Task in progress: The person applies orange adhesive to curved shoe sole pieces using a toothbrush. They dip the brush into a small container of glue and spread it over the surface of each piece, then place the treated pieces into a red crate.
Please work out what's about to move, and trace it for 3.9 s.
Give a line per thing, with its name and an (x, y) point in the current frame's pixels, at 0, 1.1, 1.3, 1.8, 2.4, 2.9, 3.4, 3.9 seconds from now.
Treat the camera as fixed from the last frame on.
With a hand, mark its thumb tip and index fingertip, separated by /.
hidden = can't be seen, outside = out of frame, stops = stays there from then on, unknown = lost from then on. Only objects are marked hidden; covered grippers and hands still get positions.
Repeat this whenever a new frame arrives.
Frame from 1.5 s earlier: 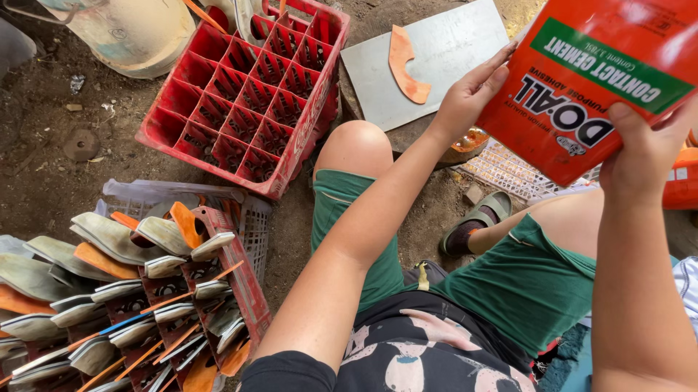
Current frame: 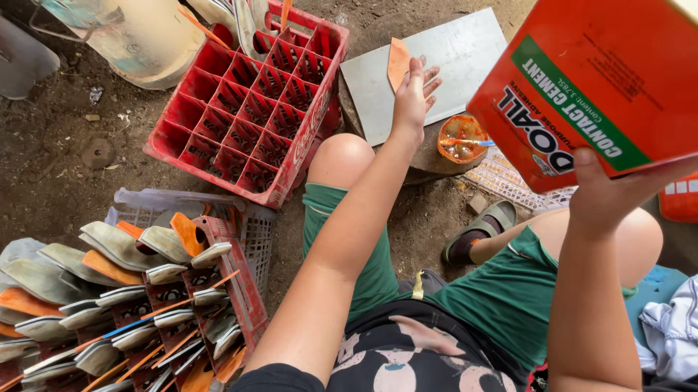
orange contact cement can: (594, 87) (615, 71) (624, 71) (645, 77) (663, 78) (666, 80) (631, 75) (581, 80)
left hand: (413, 63)/(424, 61) (417, 71)/(432, 72) (421, 71)/(437, 70) (427, 69)/(445, 70) (426, 72)/(444, 71) (427, 71)/(446, 72) (450, 69)/(462, 59) (468, 92)/(480, 73)
right hand: (567, 156)/(683, 138) (670, 94)/(695, 71) outside/(679, 52) outside/(672, 35) outside/(662, 102) outside/(615, 74) (649, 96)/outside (576, 126)/outside

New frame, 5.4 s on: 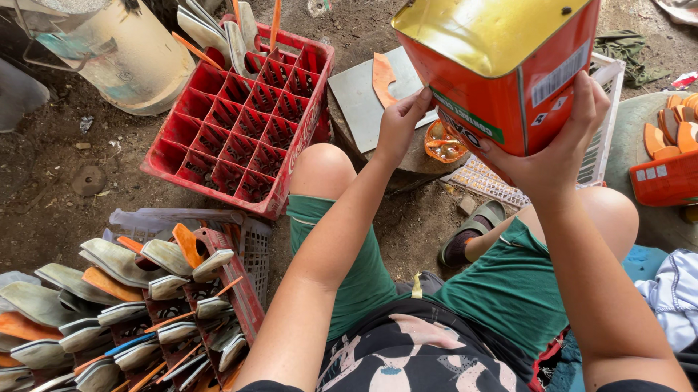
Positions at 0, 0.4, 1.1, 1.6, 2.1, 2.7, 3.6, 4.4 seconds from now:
orange contact cement can: (502, 70) (519, 69) (497, 85) (523, 91) (526, 91) (523, 93) (529, 88) (508, 91)
left hand: (424, 94)/(434, 91) (361, 72)/(381, 64) (385, 66)/(424, 52) (407, 87)/(445, 70) (413, 87)/(443, 71) (414, 86)/(445, 70) (416, 78)/(446, 58) (360, 64)/(393, 33)
right hand: (482, 145)/(581, 86) (496, 148)/(603, 88) (477, 157)/(574, 106) (515, 156)/(603, 102) (515, 157)/(607, 103) (512, 157)/(603, 103) (519, 156)/(608, 104) (505, 152)/(586, 112)

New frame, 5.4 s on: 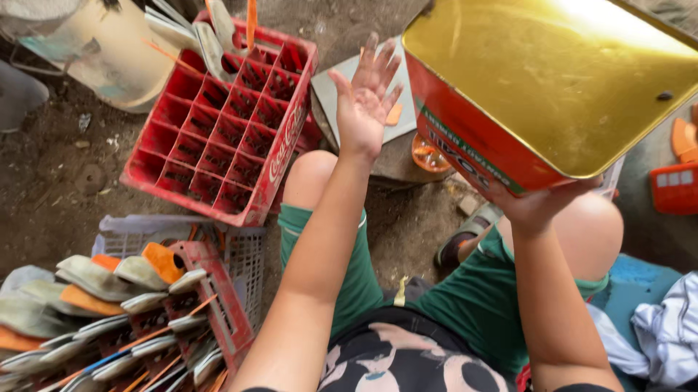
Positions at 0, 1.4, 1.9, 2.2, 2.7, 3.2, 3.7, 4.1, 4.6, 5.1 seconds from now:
orange contact cement can: (534, 96) (505, 93) (543, 99) (535, 100) (552, 96) (558, 84) (524, 88) (524, 82) (548, 93) (522, 90)
left hand: (333, 80)/(373, 51) (357, 55)/(392, 22) (368, 82)/(407, 42) (366, 74)/(396, 44) (361, 75)/(396, 49) (340, 73)/(377, 39) (359, 51)/(409, 1) (361, 49)/(414, 10) (343, 46)/(393, 2) (339, 48)/(390, 7)
right hand: (483, 180)/(570, 144) (492, 178)/(592, 129) (542, 153)/(629, 104) (535, 148)/(625, 97) (578, 128)/(679, 63) (597, 113)/(692, 48) (525, 148)/(627, 87) (518, 151)/(621, 90) (541, 171)/(662, 110) (514, 165)/(622, 119)

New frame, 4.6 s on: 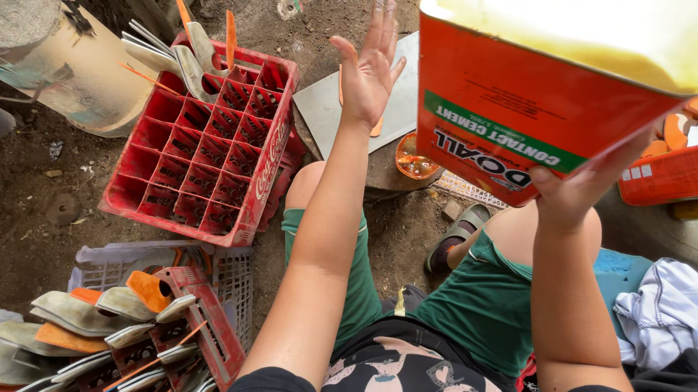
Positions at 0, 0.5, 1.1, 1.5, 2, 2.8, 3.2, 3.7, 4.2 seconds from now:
orange contact cement can: (534, 96) (509, 93) (534, 89) (508, 93) (505, 87) (500, 93) (502, 94) (548, 99) (518, 103)
left hand: (331, 50)/(380, 7) (328, 52)/(377, 12) (327, 49)/(373, 8) (402, 44)/(424, 19) (388, 42)/(428, 37) (371, 49)/(426, 44) (358, 54)/(417, 38) (342, 55)/(387, 21) (335, 53)/(391, 23)
right hand: (531, 170)/(639, 111) (504, 165)/(602, 119) (530, 170)/(659, 113) (503, 169)/(603, 114) (498, 163)/(583, 113) (493, 176)/(575, 132) (491, 177)/(575, 137) (517, 196)/(603, 166) (487, 190)/(583, 158)

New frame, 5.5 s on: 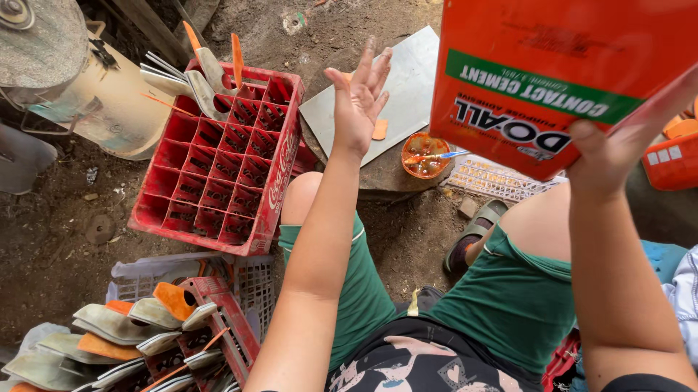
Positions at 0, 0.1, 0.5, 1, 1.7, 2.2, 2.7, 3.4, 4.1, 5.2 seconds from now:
orange contact cement can: (551, 76) (562, 68) (497, 91) (470, 101) (526, 80) (532, 73) (516, 78) (532, 72) (489, 73) (518, 86)
left hand: (327, 74)/(371, 42) (318, 73)/(364, 42) (325, 79)/(368, 51) (318, 78)/(358, 53) (323, 83)/(361, 63) (325, 82)/(361, 62) (325, 82)/(362, 63) (317, 71)/(358, 46) (329, 70)/(366, 49) (350, 68)/(392, 49)
right hand: (567, 133)/(682, 57) (600, 122)/(686, 38) (497, 144)/(583, 88) (474, 147)/(559, 94) (590, 80)/(613, 41) (619, 48)/(600, 41) (605, 52)/(582, 44) (556, 116)/(644, 44) (485, 141)/(572, 75) (500, 158)/(603, 114)

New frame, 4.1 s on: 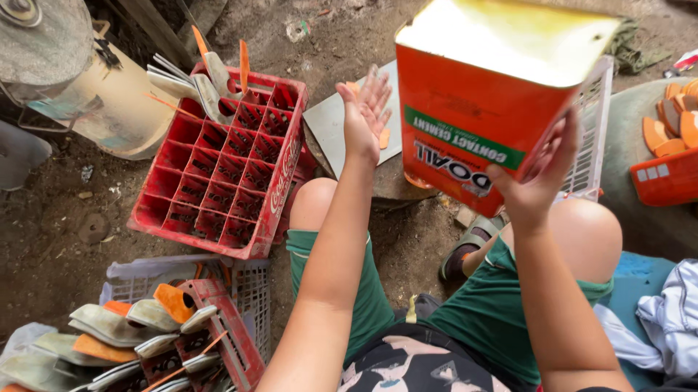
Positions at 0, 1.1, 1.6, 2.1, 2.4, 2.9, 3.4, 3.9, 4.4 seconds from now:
orange contact cement can: (491, 103) (517, 116) (511, 116) (505, 112) (495, 122) (522, 115) (536, 115) (493, 115) (531, 115)
left hand: (340, 92)/(374, 74) (360, 91)/(399, 74) (381, 89)/(414, 77) (366, 83)/(421, 74) (363, 89)/(417, 82) (359, 96)/(397, 76) (351, 87)/(397, 67) (369, 79)/(418, 69) (361, 80)/(402, 60)
right hand: (486, 165)/(565, 110) (499, 181)/(593, 145) (497, 173)/(593, 138) (495, 178)/(590, 134) (488, 184)/(586, 143) (496, 173)/(593, 138) (504, 183)/(599, 146) (488, 181)/(585, 145) (494, 186)/(592, 151)

